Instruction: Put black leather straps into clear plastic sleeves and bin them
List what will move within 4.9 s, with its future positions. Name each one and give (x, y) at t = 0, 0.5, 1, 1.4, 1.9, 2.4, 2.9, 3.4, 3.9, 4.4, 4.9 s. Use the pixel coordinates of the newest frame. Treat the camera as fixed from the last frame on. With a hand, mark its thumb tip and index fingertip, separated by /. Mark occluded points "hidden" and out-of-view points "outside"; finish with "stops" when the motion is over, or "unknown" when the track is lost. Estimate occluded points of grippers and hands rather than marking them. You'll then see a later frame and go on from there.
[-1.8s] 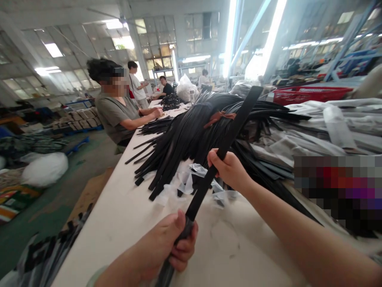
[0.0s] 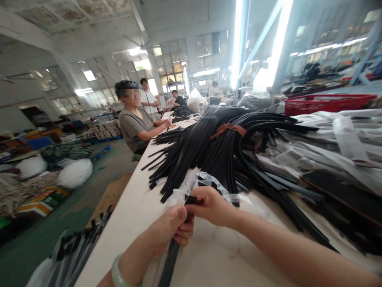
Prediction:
clear plastic sleeve: hidden hidden hidden (177, 193) (137, 186) (107, 185) (186, 194) (182, 196) (176, 200) (188, 213) (184, 220)
black leather strap: hidden hidden hidden hidden hidden hidden hidden hidden (235, 150) (243, 139) (214, 163)
right hand: (183, 210)/(192, 214) (184, 217)/(185, 215) (192, 200)/(192, 198) (194, 200)/(184, 188) (201, 189)/(196, 192) (199, 197)/(191, 183) (181, 201)/(192, 207) (222, 169)/(233, 172) (224, 162)/(232, 166) (246, 141)/(245, 138) (193, 185)/(197, 190)

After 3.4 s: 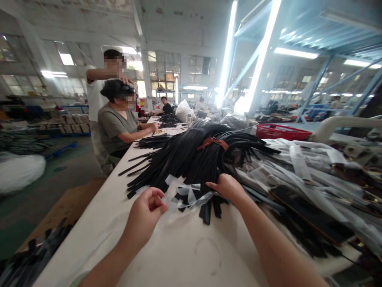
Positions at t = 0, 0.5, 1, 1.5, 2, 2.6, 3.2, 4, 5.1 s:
clear plastic sleeve: (170, 207) (163, 212) (173, 227) (170, 235) (170, 226) (167, 225) (167, 226) (166, 226) (166, 220)
black leather strap: hidden (222, 165) (230, 155) (206, 174) (210, 174) (211, 172) (210, 173) (203, 177) (206, 177)
left hand: (169, 206)/(163, 198) (164, 210)/(161, 204) (164, 213)/(163, 205) (169, 218)/(165, 210) (172, 216)/(166, 205) (172, 215)/(166, 205) (172, 219)/(165, 207) (176, 221)/(169, 206) (172, 207)/(171, 224)
right hand: (208, 181)/(218, 185) (211, 174)/(218, 179) (233, 157)/(232, 154) (186, 195)/(187, 202) (187, 187)/(187, 190) (184, 190)/(184, 194) (184, 192)/(184, 198) (173, 209)/(181, 217) (183, 191)/(179, 199)

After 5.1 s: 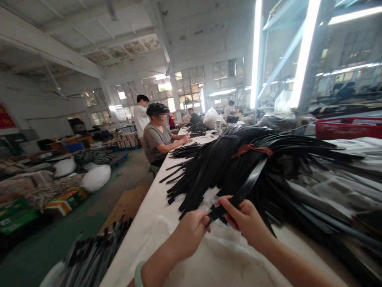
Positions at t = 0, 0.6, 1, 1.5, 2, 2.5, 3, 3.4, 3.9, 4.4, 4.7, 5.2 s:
clear plastic sleeve: (206, 227) (165, 225) (109, 188) (145, 203) (147, 210) (146, 218) (170, 220) (186, 205) (151, 206) (190, 217) (164, 240) (155, 222)
black leather strap: (246, 187) (252, 203) (204, 188) (212, 210) (210, 215) (213, 213) (216, 224) (223, 204) (218, 205) (218, 205) (215, 207) (213, 211)
left hand: (210, 216)/(211, 233) (215, 228)/(201, 223) (175, 178)/(172, 182) (191, 196)/(189, 205) (195, 206)/(193, 210) (196, 210)/(195, 213) (216, 238)/(223, 200) (175, 244)/(159, 221) (128, 208)/(128, 203) (175, 219)/(168, 197) (210, 214)/(204, 216) (201, 211)/(199, 214)
right hand: (221, 201)/(217, 208) (222, 199)/(219, 208) (225, 206)/(219, 206) (220, 213)/(215, 212) (218, 217)/(221, 223) (221, 212)/(231, 222) (219, 225)/(222, 237) (233, 203)/(230, 209) (234, 204)/(223, 203) (234, 205)/(224, 203) (226, 213)/(219, 207) (223, 215)/(221, 213)

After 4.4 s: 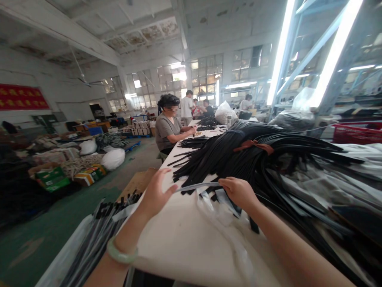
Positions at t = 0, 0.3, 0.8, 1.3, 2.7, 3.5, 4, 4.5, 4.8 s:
clear plastic sleeve: (188, 188) (168, 202) (162, 190) (144, 193) (152, 192) (153, 189) (25, 223) hidden hidden
black leather strap: (212, 184) (209, 186) (207, 189) (200, 186) (198, 190) (184, 181) (25, 223) hidden hidden
left hand: (177, 186)/(173, 171) (205, 190)/(200, 191) (198, 187)/(196, 189) (190, 181)/(189, 185) (196, 188)/(196, 191) (183, 184)/(180, 185) (30, 225)/(18, 241) (101, 212)/(88, 204) (159, 189)/(159, 177)
right hand: (225, 185)/(217, 184) (218, 191)/(213, 186) (215, 191)/(214, 191) (218, 196)/(223, 197) (210, 194)/(204, 186) (215, 183)/(214, 184) (212, 214)/(208, 203) unknown

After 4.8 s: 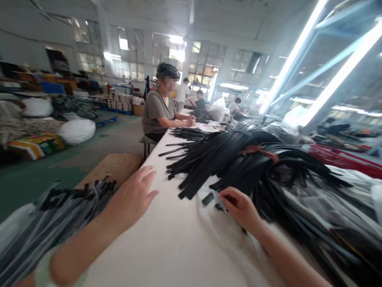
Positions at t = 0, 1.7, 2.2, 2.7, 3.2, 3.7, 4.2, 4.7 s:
clear plastic sleeve: (218, 239) (218, 239) (220, 196) (216, 203) (217, 210) (219, 216) (213, 218) (212, 216)
black leather strap: hidden hidden hidden hidden (260, 187) (260, 183) (261, 184) (271, 182)
right hand: (221, 197)/(220, 199) outside/(225, 242) (228, 195)/(229, 199) (238, 193)/(243, 199) (252, 189)/(255, 195) (258, 177)/(252, 178) (259, 177)/(254, 181) (260, 179)/(252, 185)

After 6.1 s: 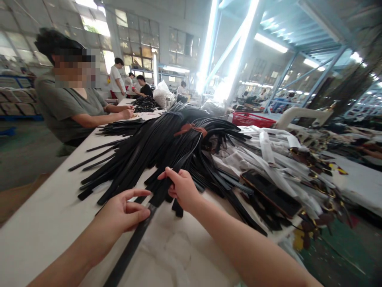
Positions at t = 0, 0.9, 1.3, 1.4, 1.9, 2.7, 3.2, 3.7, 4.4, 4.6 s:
clear plastic sleeve: (133, 246) outside outside outside outside outside hidden hidden hidden hidden
black leather strap: (162, 190) (137, 221) (132, 233) (127, 244) (116, 271) outside hidden hidden hidden hidden
clear plastic sleeve: hidden (167, 276) (167, 276) (167, 276) (167, 276) (167, 276) (167, 276) (136, 250) (92, 286) (128, 245)
left hand: (155, 210)/(150, 195) (144, 209)/(142, 191) (144, 211)/(143, 191) (143, 212)/(143, 192) (143, 214)/(142, 191) (134, 255)/(138, 252) unknown
right hand: (162, 170)/(157, 184) (145, 194)/(145, 203) (151, 185)/(149, 193) (145, 193)/(143, 197) (143, 195)/(140, 201) (157, 181)/(159, 196) (145, 214)/(141, 215) (136, 251)/(151, 243) unknown

